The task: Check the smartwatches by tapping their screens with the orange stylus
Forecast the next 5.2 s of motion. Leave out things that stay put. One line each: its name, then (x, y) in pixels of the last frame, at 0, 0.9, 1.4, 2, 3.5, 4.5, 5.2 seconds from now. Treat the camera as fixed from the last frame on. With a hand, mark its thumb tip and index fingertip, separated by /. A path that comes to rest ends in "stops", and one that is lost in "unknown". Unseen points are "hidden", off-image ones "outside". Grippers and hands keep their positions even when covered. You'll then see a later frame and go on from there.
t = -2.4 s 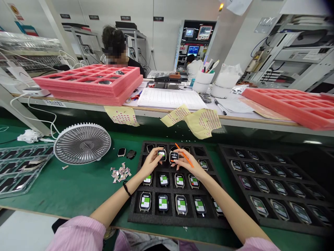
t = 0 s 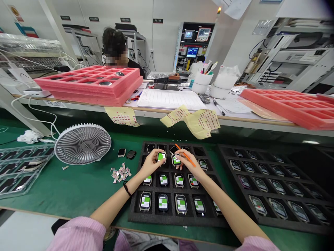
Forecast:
orange stylus: (186, 155) (185, 155) (185, 155) (186, 155) (187, 154) (182, 157) (181, 165)
silver-cased smartwatch: (161, 157) (163, 154) (162, 154) (163, 154) (162, 154) (169, 162) (165, 167)
silver-cased smartwatch: (176, 160) (175, 158) (175, 158) (176, 158) (179, 157) (174, 161) (172, 166)
left hand: (166, 159)/(164, 153) (165, 158)/(164, 148) (165, 157)/(163, 148) (165, 158)/(163, 148) (164, 156)/(163, 148) (170, 167)/(171, 157) (172, 173)/(175, 159)
right hand: (176, 156)/(175, 155) (177, 155)/(175, 154) (175, 159)/(175, 153) (175, 160)/(176, 154) (179, 154)/(177, 152) (174, 156)/(171, 156) (170, 169)/(165, 162)

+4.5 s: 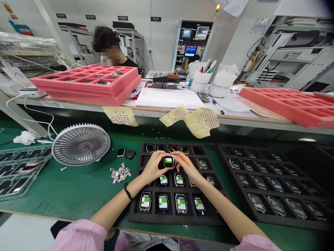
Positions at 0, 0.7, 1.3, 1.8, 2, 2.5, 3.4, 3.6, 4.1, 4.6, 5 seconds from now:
orange stylus: (181, 157) (181, 164) (180, 165) (194, 156) (194, 162) (193, 164) (192, 166) (191, 167) (194, 162) (181, 160) (182, 158)
silver-cased smartwatch: (169, 162) (165, 167) (166, 168) (164, 164) (164, 164) (164, 164) (164, 164) (164, 164) (165, 164) (163, 162) (162, 162)
right hand: (173, 156)/(170, 155) (170, 169)/(165, 161) (168, 171)/(164, 159) (194, 150)/(180, 149) (195, 154)/(181, 163) (192, 155)/(180, 166) (189, 157)/(176, 169) (188, 158)/(175, 169) (189, 155)/(179, 163) (169, 162)/(179, 162) (173, 158)/(181, 160)

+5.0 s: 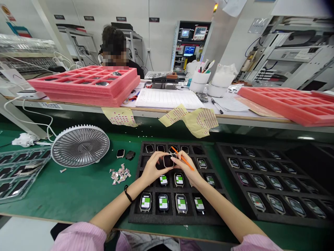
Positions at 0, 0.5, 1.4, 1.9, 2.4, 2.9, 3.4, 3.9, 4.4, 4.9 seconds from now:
orange stylus: (182, 158) (185, 157) (205, 154) (206, 159) (205, 154) (186, 154) (184, 157) stops
silver-cased smartwatch: (162, 162) (163, 157) (148, 161) stops
silver-cased smartwatch: (169, 161) (174, 158) (166, 160) (161, 160) (161, 160) hidden hidden hidden hidden hidden
black-cased smartwatch: (188, 164) (188, 164) (188, 164) (191, 164) (186, 157) (164, 161) stops
silver-cased smartwatch: (202, 163) (202, 163) (202, 163) (203, 162) (201, 157) (177, 159) (174, 160) stops
left hand: (171, 167)/(169, 155) (166, 162)/(163, 151) (172, 165)/(172, 162) (191, 158)/(189, 159) (183, 150)/(185, 150) (164, 155)/(166, 153) (167, 161)/(167, 155) (165, 160)/(167, 155) (166, 161)/(167, 154) (169, 166)/(166, 155)
right hand: (173, 158)/(181, 160) (176, 156)/(183, 159) (199, 151)/(197, 156) (202, 157)/(199, 158) (199, 150)/(196, 152) (177, 154)/(175, 153) (176, 160)/(174, 155) (176, 160)/(175, 156) (178, 158)/(175, 156) (175, 164)/(174, 155)

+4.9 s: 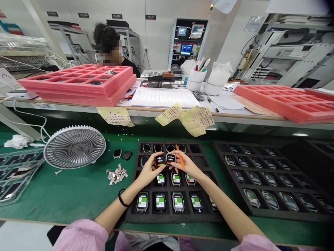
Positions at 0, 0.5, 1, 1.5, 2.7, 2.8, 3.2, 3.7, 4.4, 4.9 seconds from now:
left hand: (165, 166)/(163, 154) (163, 161)/(163, 154) (163, 162)/(163, 154) (164, 162)/(164, 156) (160, 159)/(164, 157) (161, 160)/(163, 155) (163, 162)/(163, 154) (164, 163)/(165, 159) (161, 158)/(162, 160) (163, 162)/(161, 151)

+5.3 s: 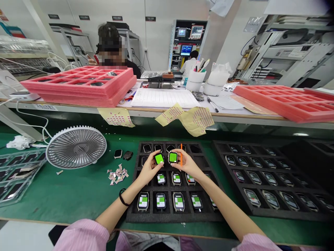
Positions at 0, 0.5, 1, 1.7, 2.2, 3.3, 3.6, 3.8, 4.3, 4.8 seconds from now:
orange stylus: (182, 155) (181, 156) (178, 159) (176, 165) (176, 166) (191, 161) (190, 160) (190, 161) (190, 161) (188, 163)
black-cased smartwatch: (159, 159) (159, 159) (163, 163) (165, 171) (165, 171) (159, 164) stops
silver-cased smartwatch: (173, 158) (172, 158) (171, 161) (171, 167) (169, 169) (165, 162) stops
left hand: (164, 163)/(160, 151) (165, 165)/(160, 151) (167, 169)/(167, 156) (168, 175)/(169, 162) (167, 173)/(170, 161) (165, 168)/(164, 155) stops
right hand: (171, 164)/(172, 153) (172, 162)/(171, 153) (171, 161)/(168, 155) (170, 170)/(163, 161) (170, 169)/(163, 164) (192, 153)/(180, 161) (190, 154)/(178, 161) (190, 154)/(177, 161) (188, 155)/(175, 162) (185, 157)/(174, 165)

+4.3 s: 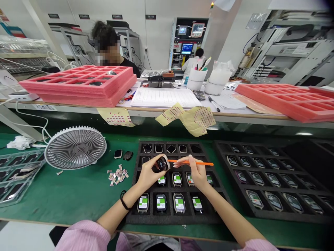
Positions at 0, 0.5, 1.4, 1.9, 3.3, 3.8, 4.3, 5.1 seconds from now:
orange stylus: (190, 162) (188, 164) (180, 161) (182, 159) (170, 173) (163, 172) (177, 156) (180, 156)
black-cased smartwatch: (159, 165) (159, 165) (162, 167) (163, 162) (173, 163) (173, 163) hidden hidden
silver-cased smartwatch: (166, 163) (167, 163) (169, 165) (172, 162) (187, 164) (187, 164) hidden hidden
silver-cased smartwatch: hidden hidden hidden hidden (146, 180) (146, 180) (155, 165) (160, 163)
dark-cased smartwatch: (162, 180) (162, 180) (162, 180) (162, 180) (161, 180) (158, 181) (168, 163) (171, 162)
left hand: (164, 169)/(165, 155) (163, 169)/(165, 156) (172, 172)/(168, 158) (169, 169)/(164, 155) (147, 174)/(143, 173) (151, 185)/(151, 174) (156, 172)/(157, 158) (162, 161)/(163, 157)
right hand: (188, 156)/(175, 162) (186, 158)/(174, 166) (170, 163)/(179, 165) (175, 159)/(182, 163) (160, 172)/(166, 179) (156, 177)/(156, 176) (169, 156)/(167, 157) (173, 159)/(171, 157)

